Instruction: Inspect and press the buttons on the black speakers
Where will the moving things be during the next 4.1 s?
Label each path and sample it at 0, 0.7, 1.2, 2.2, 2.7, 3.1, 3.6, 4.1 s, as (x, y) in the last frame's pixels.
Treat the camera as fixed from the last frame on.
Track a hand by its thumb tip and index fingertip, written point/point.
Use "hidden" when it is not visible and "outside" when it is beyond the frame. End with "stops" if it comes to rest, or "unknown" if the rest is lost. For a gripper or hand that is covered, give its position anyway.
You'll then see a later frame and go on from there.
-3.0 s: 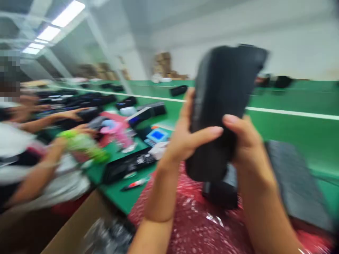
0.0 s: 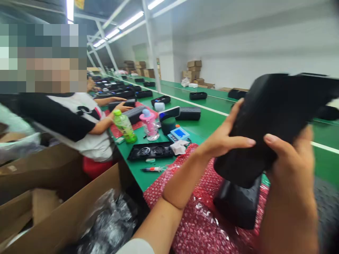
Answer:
black speaker with patterned grille: (273, 127) (251, 133) (250, 135) (250, 130) (248, 132) (248, 131) (247, 132) (244, 134)
left hand: (266, 143)/(242, 97) (256, 127)/(234, 101) (257, 127)/(230, 104) (254, 130)/(233, 103) (254, 128)/(229, 104) unknown
right hand: (261, 138)/(286, 109) (249, 143)/(265, 112) (239, 148)/(257, 116) (236, 151)/(255, 116) (236, 150)/(255, 117) (237, 151)/(254, 117) (236, 146)/(257, 116) (238, 144)/(256, 116)

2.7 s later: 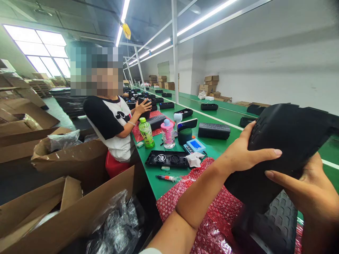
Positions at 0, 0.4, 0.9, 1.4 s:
right hand: (263, 172)/(285, 138) (265, 173)/(285, 139) (264, 167)/(288, 138) (267, 166)/(288, 138)

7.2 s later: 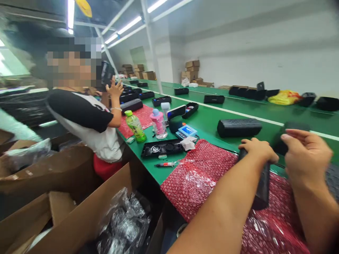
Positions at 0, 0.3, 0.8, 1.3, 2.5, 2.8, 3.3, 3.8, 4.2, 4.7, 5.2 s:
black speaker with patterned grille: (261, 180) (241, 171) (233, 147) (228, 145) (228, 144) (228, 145) stops
left hand: (276, 162)/(265, 146) (257, 150)/(248, 138) (243, 127)/(236, 116) (238, 123)/(232, 115) (239, 122)/(229, 117) (240, 122)/(230, 117) (240, 122)/(230, 117) (242, 122)/(232, 117) (243, 123)/(232, 118) (243, 123)/(232, 117) (243, 124)/(236, 116)
right hand: (283, 139)/(287, 136) (263, 155)/(267, 155) (239, 146)/(244, 129) (227, 150)/(244, 132) (227, 150)/(242, 132) (227, 150)/(242, 132) (227, 150)/(242, 133) (228, 151)/(242, 134) stops

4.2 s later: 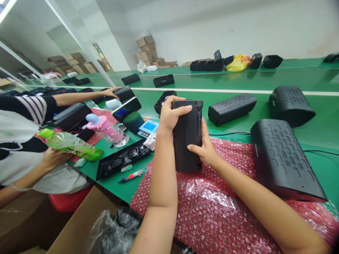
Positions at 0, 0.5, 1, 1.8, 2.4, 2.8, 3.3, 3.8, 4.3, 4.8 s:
black speaker with patterned grille: (188, 136) (188, 136) (188, 136) (186, 137) (193, 139) (193, 140) stops
left hand: (192, 107)/(183, 103) (192, 108)/(182, 103) (192, 109)/(184, 100) (192, 109)/(183, 103) (200, 108)/(187, 104) (202, 108)/(188, 107) (198, 105)/(190, 104) (200, 106)/(191, 104) (196, 108)/(188, 106) (201, 112)/(193, 108)
right hand: (186, 146)/(201, 117) (185, 146)/(201, 117) (185, 147)/(202, 117) (184, 147)/(201, 117) (185, 148)/(204, 118) (182, 150)/(208, 122) (182, 151)/(207, 123) (180, 155)/(208, 123) (191, 140)/(206, 120) (192, 137)/(195, 119)

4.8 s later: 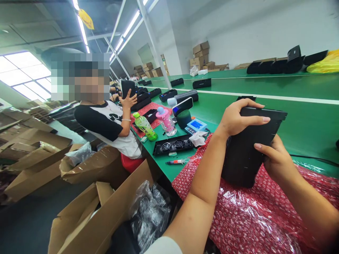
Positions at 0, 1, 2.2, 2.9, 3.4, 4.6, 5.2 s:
left hand: (276, 117)/(260, 111) (265, 115)/(254, 108) (267, 115)/(255, 107) (277, 123)/(257, 107) (269, 120)/(252, 107) (272, 120)/(255, 107) (264, 119)/(249, 107)
right hand: (250, 142)/(255, 125) (245, 154)/(253, 124) (259, 141)/(262, 125) (254, 140)/(259, 123) (252, 139)/(257, 123) (254, 138)/(257, 123) (249, 149)/(257, 121)

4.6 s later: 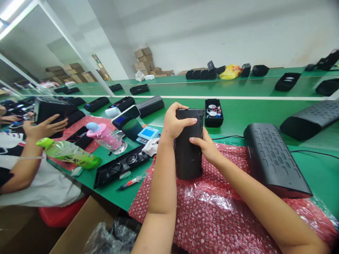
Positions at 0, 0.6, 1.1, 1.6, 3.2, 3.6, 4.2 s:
left hand: (197, 120)/(186, 111) (192, 121)/(182, 111) (193, 120)/(183, 111) (190, 119)/(178, 110) unknown
right hand: (189, 138)/(192, 124) (188, 149)/(193, 121) (189, 151)/(193, 120) stops

